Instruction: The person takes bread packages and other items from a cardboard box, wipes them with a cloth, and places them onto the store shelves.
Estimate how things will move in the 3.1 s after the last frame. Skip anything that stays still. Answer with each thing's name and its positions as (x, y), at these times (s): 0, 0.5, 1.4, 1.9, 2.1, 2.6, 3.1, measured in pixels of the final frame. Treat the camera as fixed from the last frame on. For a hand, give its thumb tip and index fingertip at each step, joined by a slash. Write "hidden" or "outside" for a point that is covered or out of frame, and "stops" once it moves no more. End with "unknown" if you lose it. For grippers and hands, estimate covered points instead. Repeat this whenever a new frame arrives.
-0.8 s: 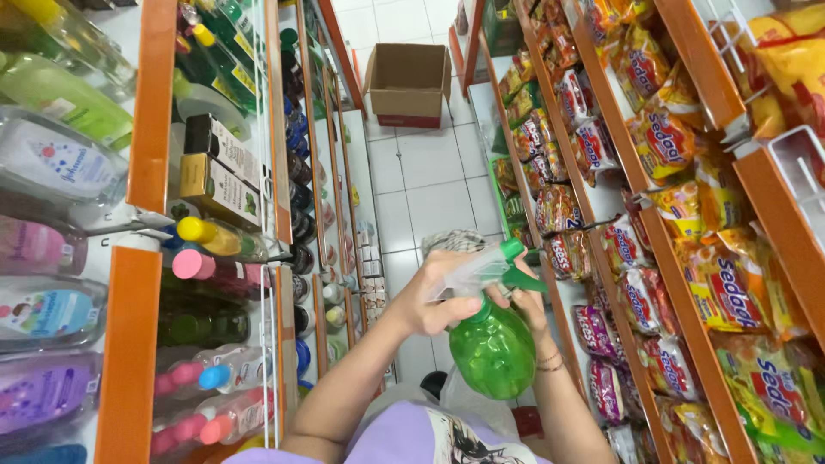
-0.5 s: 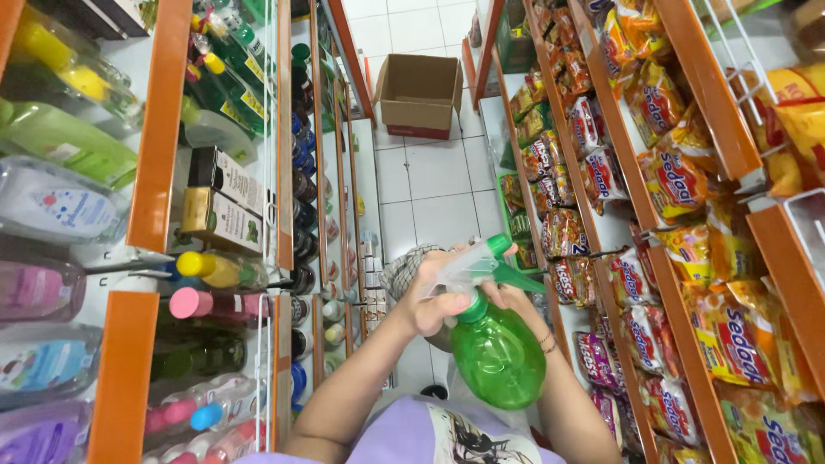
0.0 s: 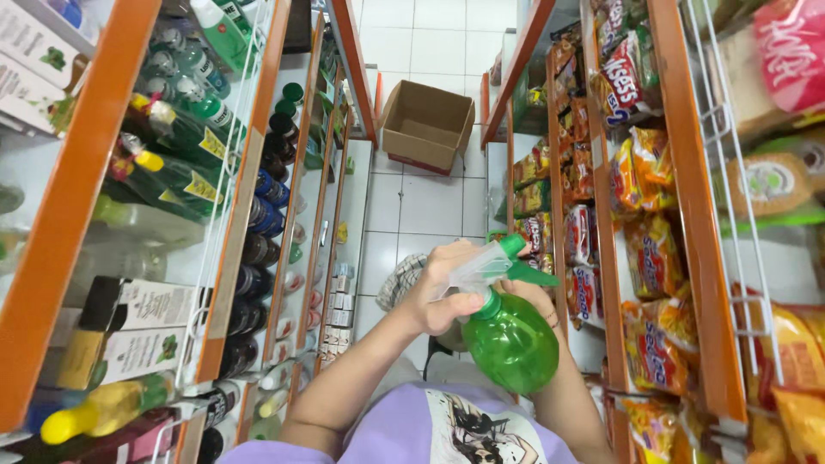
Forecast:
green spray bottle: (507, 330) (499, 320) (411, 321) (431, 369) (430, 373) (413, 395) (406, 426)
bunch of olive and checkered cloths: (405, 277) (436, 250) (552, 288) (550, 322) (528, 325) (470, 358) (463, 388)
left hand: (479, 304)/(508, 260) (480, 310)/(504, 260) (405, 300)/(395, 274) (423, 345)/(411, 320) (422, 351)/(411, 325) (401, 363)/(400, 350) (380, 405)/(376, 389)
right hand: (485, 292)/(479, 270) (508, 260)/(500, 237) (589, 289)/(581, 262) (588, 318)/(575, 294) (566, 320)/(555, 302) (497, 343)/(485, 329) (484, 365)/(466, 354)

